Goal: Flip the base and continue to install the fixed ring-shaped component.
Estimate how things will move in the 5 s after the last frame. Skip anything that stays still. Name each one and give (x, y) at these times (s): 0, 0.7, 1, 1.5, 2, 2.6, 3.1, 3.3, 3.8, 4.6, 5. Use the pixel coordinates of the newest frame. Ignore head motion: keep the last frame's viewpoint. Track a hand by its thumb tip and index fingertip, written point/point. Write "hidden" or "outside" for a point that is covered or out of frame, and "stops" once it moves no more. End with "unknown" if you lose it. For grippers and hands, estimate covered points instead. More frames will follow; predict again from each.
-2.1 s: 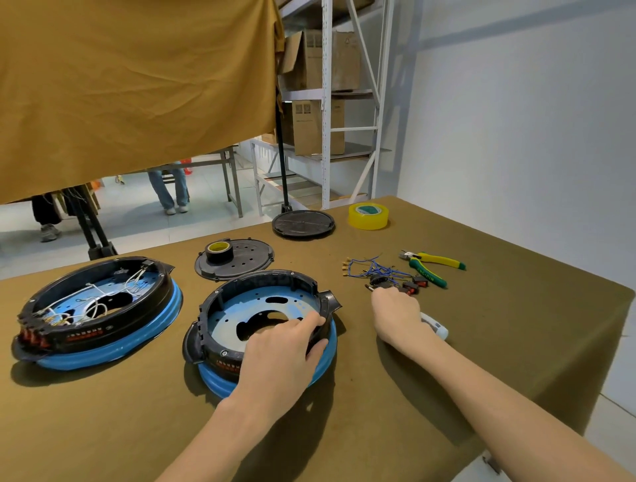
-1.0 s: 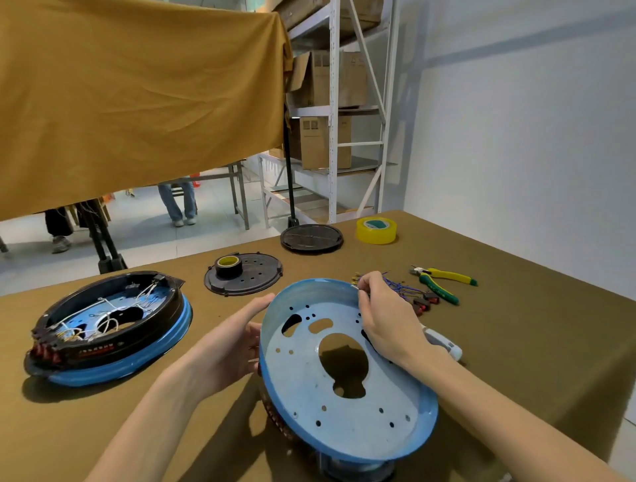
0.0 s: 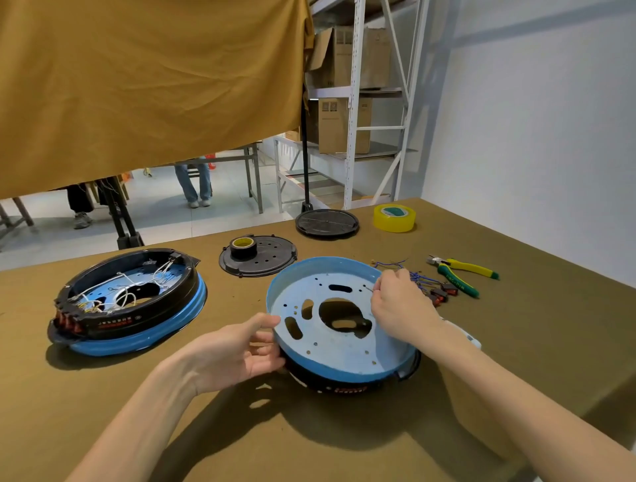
blue round base with black ring, unwired: (343, 326) (355, 330) (356, 331) (357, 331) (356, 332) (356, 332) (356, 331) (357, 331) (357, 331) (355, 331) (348, 328)
small silver screw: (369, 288) (299, 332) (295, 332) (289, 336) (292, 335) (291, 336) (290, 336) (290, 336) hidden hidden (288, 330)
left hand: (284, 324)/(282, 339) (294, 333)/(296, 365) (293, 333)/(295, 365) (294, 332)/(296, 364) (294, 332)/(295, 365) (293, 331)/(296, 365) (292, 331)/(294, 365) (291, 331)/(295, 365) (292, 331)/(296, 364) (292, 329)/(294, 363) (289, 320)/(295, 357)
right hand: (377, 289)/(379, 293) (303, 320)/(293, 326) (298, 323)/(293, 319) (293, 329)/(285, 332) (295, 327)/(291, 330) (290, 333)/(300, 338) (292, 337)/(287, 329) (289, 334)/(288, 331) (285, 332)/(290, 333) (288, 334)/(295, 334) (353, 291)/(350, 285)

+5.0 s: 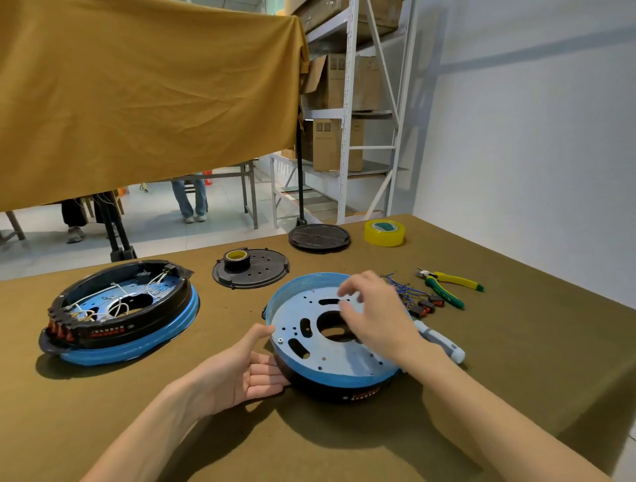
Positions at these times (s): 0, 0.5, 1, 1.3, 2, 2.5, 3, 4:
gray and white screwdriver: (430, 335) (427, 330) (379, 275) (341, 275) (320, 293) (315, 288) (289, 278) (278, 273)
left hand: (279, 328)/(284, 365) (281, 328)/(277, 352) (283, 331)/(279, 353) (283, 336)/(280, 353) (282, 333)/(282, 352) (282, 333)/(283, 353) (283, 332)/(282, 354) (282, 333)/(286, 359)
right hand: (341, 300)/(338, 294) (428, 330)/(435, 331) (380, 270)/(395, 262) (347, 250)/(357, 255) (319, 268)/(335, 270) (314, 267)/(330, 266) (285, 264)/(288, 233) (255, 238)/(275, 233)

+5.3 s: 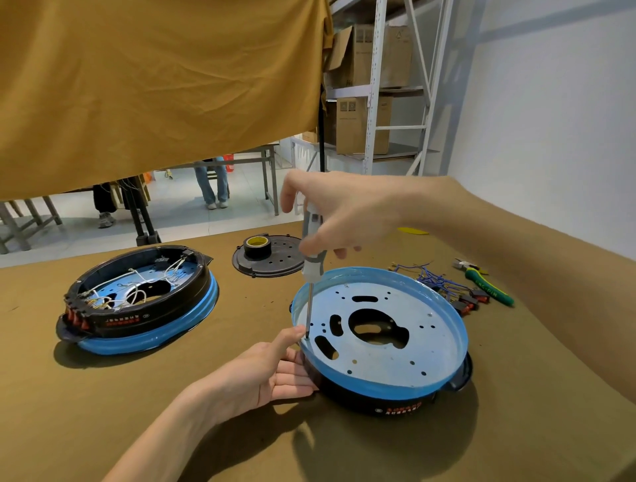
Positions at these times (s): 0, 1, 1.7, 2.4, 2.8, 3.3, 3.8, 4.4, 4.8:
right hand: (298, 242)/(291, 208) (285, 243)/(285, 212) (290, 238)/(289, 209) (287, 245)/(291, 206) (290, 247)/(295, 214) (301, 249)/(296, 215) (296, 250)/(297, 222) (298, 256)/(315, 237) (287, 241)/(313, 232)

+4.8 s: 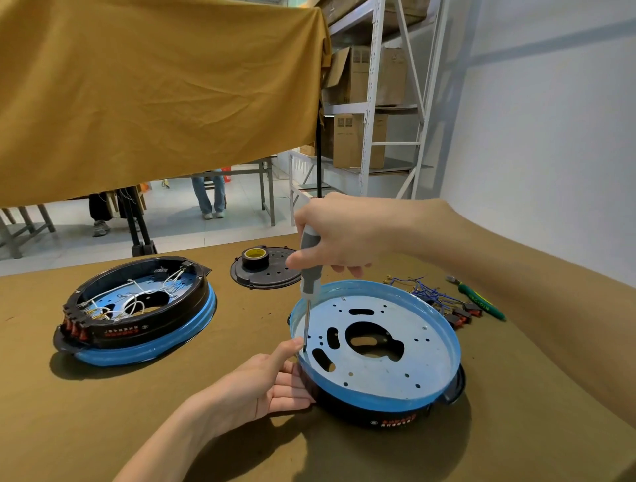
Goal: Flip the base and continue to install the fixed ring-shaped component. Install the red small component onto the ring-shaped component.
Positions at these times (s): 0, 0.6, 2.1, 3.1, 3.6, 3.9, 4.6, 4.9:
blue round base with black ring, unwired: (376, 352) (378, 355) (378, 358) (353, 332) (347, 280) (348, 338) (338, 352) (337, 349)
gray and white screwdriver: (310, 281) (309, 285) (312, 287) (442, 304) (435, 332) (436, 335) (439, 347) (439, 347)
left hand: (308, 343)/(309, 374) (309, 344)/(308, 375) (312, 349)/(305, 376) (303, 329)/(291, 332) (340, 329)/(332, 256) (370, 416)/(383, 341) (353, 390)/(323, 373) (347, 399)/(337, 372)
right hand: (288, 255)/(313, 247) (296, 265)/(314, 255) (295, 263)/(316, 254) (441, 309)/(462, 314) (438, 311)/(447, 313) (392, 303)/(396, 295) (356, 376)/(370, 378) (360, 388)/(376, 380)

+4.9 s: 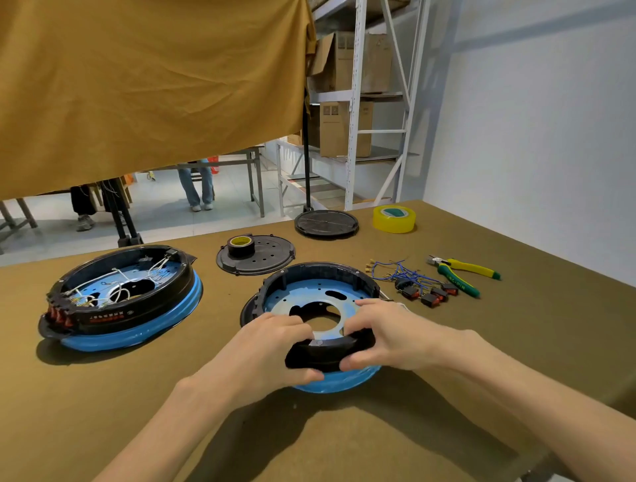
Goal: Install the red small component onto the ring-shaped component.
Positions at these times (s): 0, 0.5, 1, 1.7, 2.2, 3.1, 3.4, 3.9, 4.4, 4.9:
blue round base with black ring, unwired: (317, 326) (320, 326) (320, 327) (328, 322) (328, 322) (333, 332) (335, 331) (340, 331) stops
left hand: (325, 371)/(317, 348) (323, 359)/(320, 342) (324, 367)/(323, 339) (289, 356)/(264, 298) (290, 357)/(268, 309) (259, 326)/(269, 307) (262, 329)/(270, 309) (254, 339)/(271, 319) (258, 341)/(271, 308) (258, 342)/(267, 311)
right hand: (338, 360)/(353, 353) (339, 364)/(348, 351) (320, 372)/(330, 357) (291, 346)/(327, 347) (301, 350)/(332, 348) (259, 340)/(284, 343) (271, 342)/(291, 347) (280, 335)/(299, 340) (264, 316)/(281, 323) (266, 317)/(291, 330)

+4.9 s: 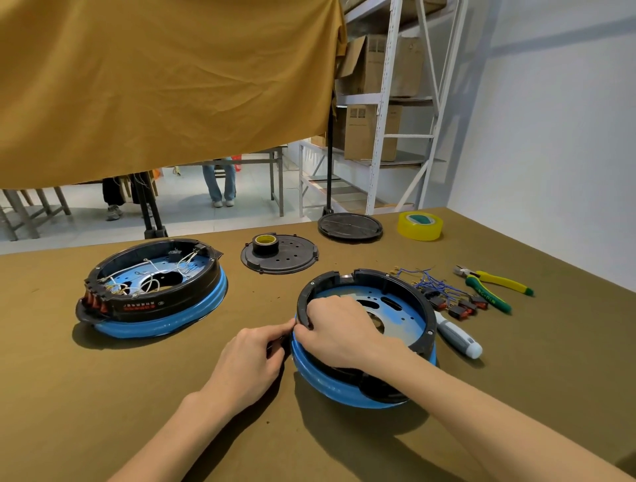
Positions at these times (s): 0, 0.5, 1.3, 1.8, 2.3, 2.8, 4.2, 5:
blue round base with black ring, unwired: (365, 336) (367, 334) (355, 334) (353, 332) (352, 334) (352, 334) (310, 330) (325, 314)
small black socket component: hidden hidden (429, 294) (428, 294) (427, 293) (429, 293) (368, 280) (361, 316)
left hand: (282, 342)/(292, 311) (317, 313)/(293, 278) (291, 306)/(302, 301) (317, 318)/(328, 341) (311, 317)/(320, 343) (312, 318)/(321, 344) (305, 352)/(335, 325) (354, 333)/(351, 306)
right hand: (293, 318)/(318, 333) (346, 295)/(346, 308) (438, 297)/(443, 295) (436, 291)/(441, 302) (422, 285)/(424, 288) (424, 293)/(420, 290) (372, 283)/(365, 274) (368, 314)/(359, 305)

